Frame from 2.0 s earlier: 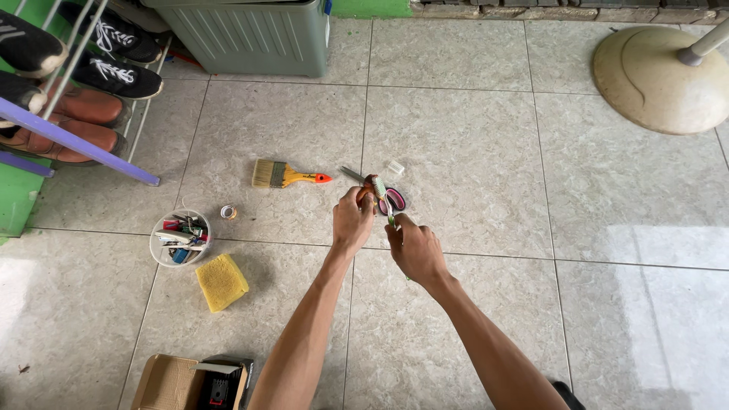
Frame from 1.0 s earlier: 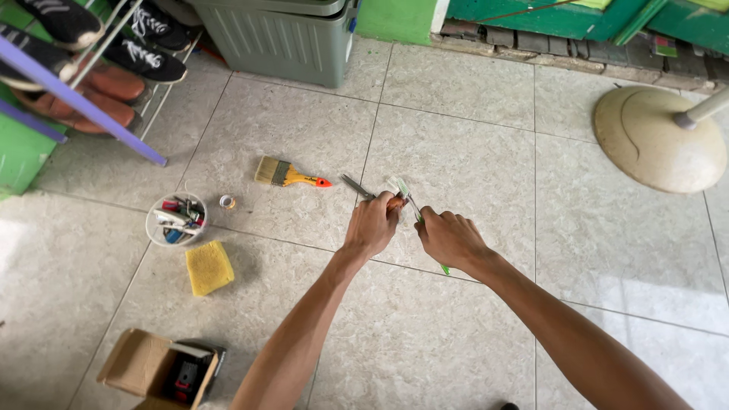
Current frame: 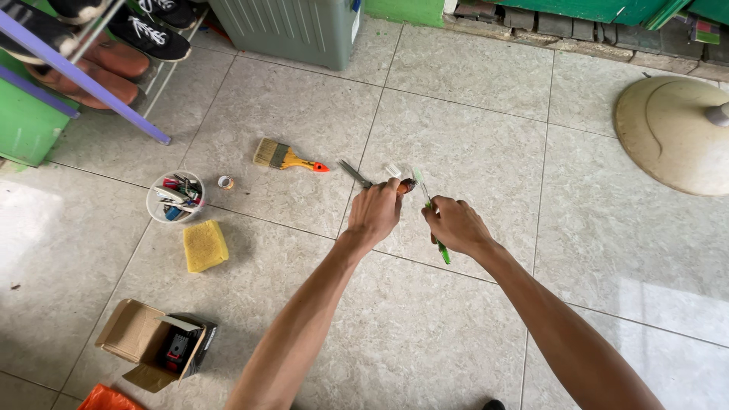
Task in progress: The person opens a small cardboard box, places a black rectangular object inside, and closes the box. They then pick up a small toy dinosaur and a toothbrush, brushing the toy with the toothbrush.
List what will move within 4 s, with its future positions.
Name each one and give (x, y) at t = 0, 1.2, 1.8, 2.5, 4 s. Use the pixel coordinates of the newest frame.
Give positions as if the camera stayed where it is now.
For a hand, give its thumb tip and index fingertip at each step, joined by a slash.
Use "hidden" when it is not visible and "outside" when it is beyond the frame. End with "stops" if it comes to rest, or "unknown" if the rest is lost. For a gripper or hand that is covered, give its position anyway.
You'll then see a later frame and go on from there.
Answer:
small brown and yellow toy animal: (402, 189) (370, 174) (356, 184) (314, 179) (311, 188)
green and white toothbrush: (432, 215) (398, 209) (379, 205) (344, 210) (341, 209)
left hand: (393, 195)/(395, 190) (373, 173)/(374, 177) (358, 181)/(358, 185) (311, 179)/(320, 182) (299, 184)/(314, 189)
right hand: (426, 211)/(431, 223) (395, 210)/(401, 215) (377, 204)/(381, 212) (337, 210)/(350, 218) (334, 208)/(342, 221)

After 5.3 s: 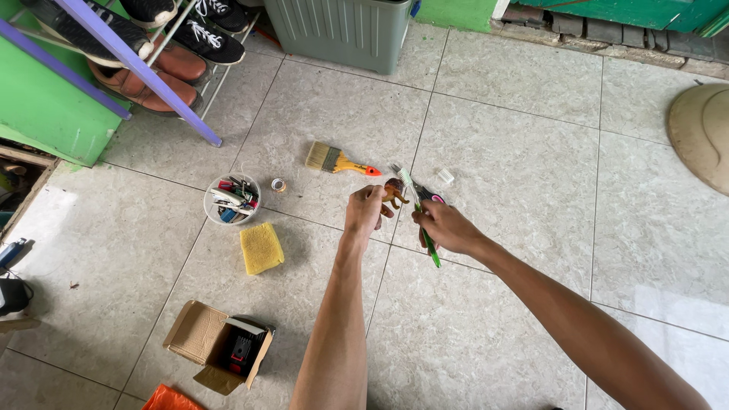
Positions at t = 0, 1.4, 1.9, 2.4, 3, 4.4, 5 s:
small brown and yellow toy animal: (390, 194) (395, 184) (403, 176) (395, 171) (386, 172) (406, 167) (391, 190)
green and white toothbrush: (421, 216) (434, 199) (424, 207) (412, 208) (400, 208) (437, 196) (420, 194)
left hand: (381, 189)/(391, 196) (382, 179)/(400, 194) (389, 170)/(399, 190) (381, 167)/(393, 187) (372, 169)/(385, 190) (396, 169)/(412, 179) (381, 185)/(395, 205)
right hand: (415, 215)/(417, 227) (430, 200)/(429, 210) (424, 210)/(421, 218) (410, 209)/(407, 218) (399, 205)/(397, 215) (433, 195)/(431, 204) (415, 195)/(420, 204)

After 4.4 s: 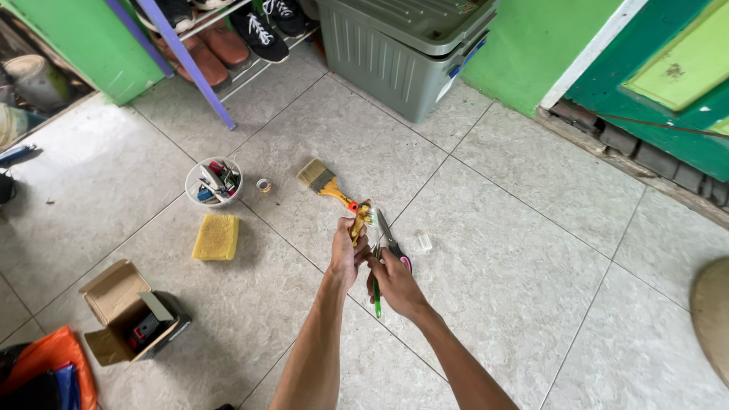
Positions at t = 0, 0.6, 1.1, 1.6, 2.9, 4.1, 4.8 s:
small brown and yellow toy animal: (360, 221) (337, 237) (289, 237) (238, 254) (171, 266) (180, 270) (154, 259)
green and white toothbrush: (376, 262) (359, 253) (318, 281) (265, 292) (188, 290) (206, 285) (191, 299)
left hand: (351, 219)/(360, 235) (329, 229)/(333, 253) (284, 236)/(294, 248) (234, 251)/(244, 264) (176, 270)/(175, 262) (179, 279)/(185, 281) (154, 265)/(168, 264)
right hand: (371, 259)/(368, 267) (353, 252)/(356, 263) (311, 286)/(323, 292) (256, 296)/(273, 295) (177, 296)/(194, 302) (194, 287)/(212, 292) (183, 304)/(198, 308)

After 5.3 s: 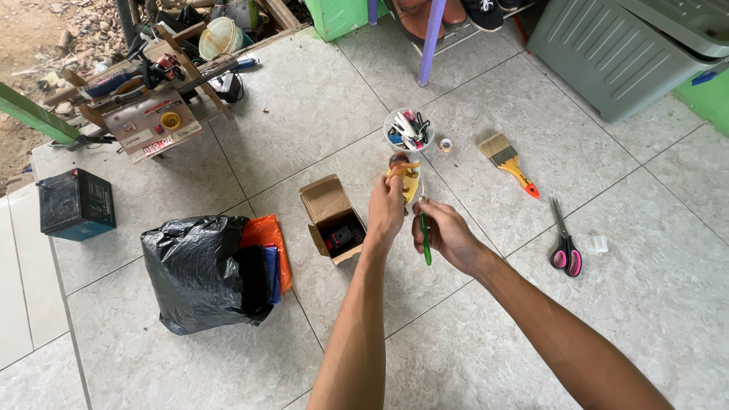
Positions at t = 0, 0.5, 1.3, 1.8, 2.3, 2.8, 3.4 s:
small brown and yellow toy animal: (399, 174) (401, 169) (404, 186) (397, 186) (417, 186) (413, 180) (412, 182)
green and white toothbrush: (424, 216) (421, 211) (443, 195) (481, 191) (458, 195) (445, 200) (466, 188)
left hand: (396, 175)/(401, 183) (400, 175)/(396, 172) (394, 186)/(405, 195) (381, 186)/(401, 196) (406, 185)/(412, 202) (401, 180)/(410, 198) (400, 182)/(412, 199)
right hand: (424, 202)/(418, 214) (420, 195)/(410, 208) (447, 198)/(446, 199) (487, 194)/(486, 199) (453, 196)/(458, 195) (442, 203)/(445, 202) (465, 191)/(471, 191)

